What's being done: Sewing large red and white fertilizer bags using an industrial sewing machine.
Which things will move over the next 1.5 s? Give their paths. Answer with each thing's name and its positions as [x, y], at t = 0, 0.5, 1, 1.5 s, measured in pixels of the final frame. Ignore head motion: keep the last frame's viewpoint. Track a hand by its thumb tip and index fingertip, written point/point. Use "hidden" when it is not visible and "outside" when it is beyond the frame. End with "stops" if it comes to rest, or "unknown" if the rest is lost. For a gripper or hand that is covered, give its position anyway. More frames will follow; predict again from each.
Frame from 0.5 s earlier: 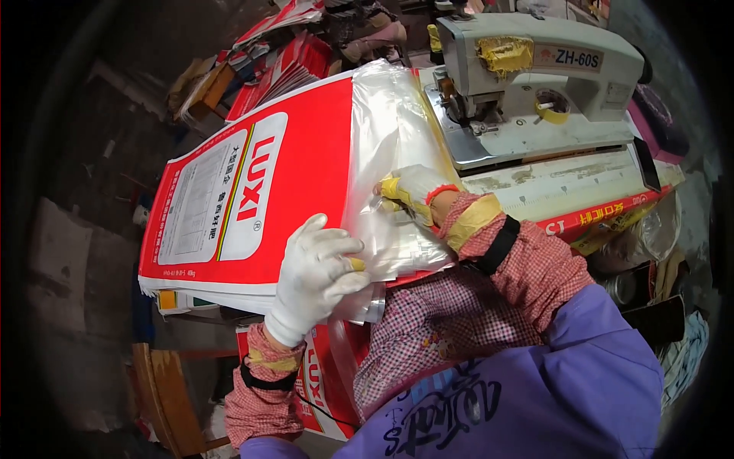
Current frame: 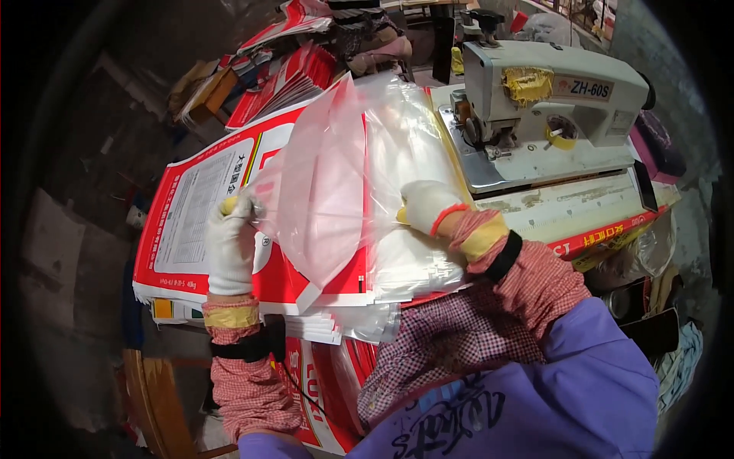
red and white LUXI fertilizer bag with clear plastic liner: [281, 207] [266, 219] [302, 234] [327, 242]
left hand: [245, 196]/[254, 207] [299, 341]/[289, 344] [368, 182]/[363, 160] [380, 101]/[379, 100]
right hand: [404, 208]/[411, 205] [344, 239]/[340, 233] [350, 179]/[340, 152] [321, 225]/[308, 206]

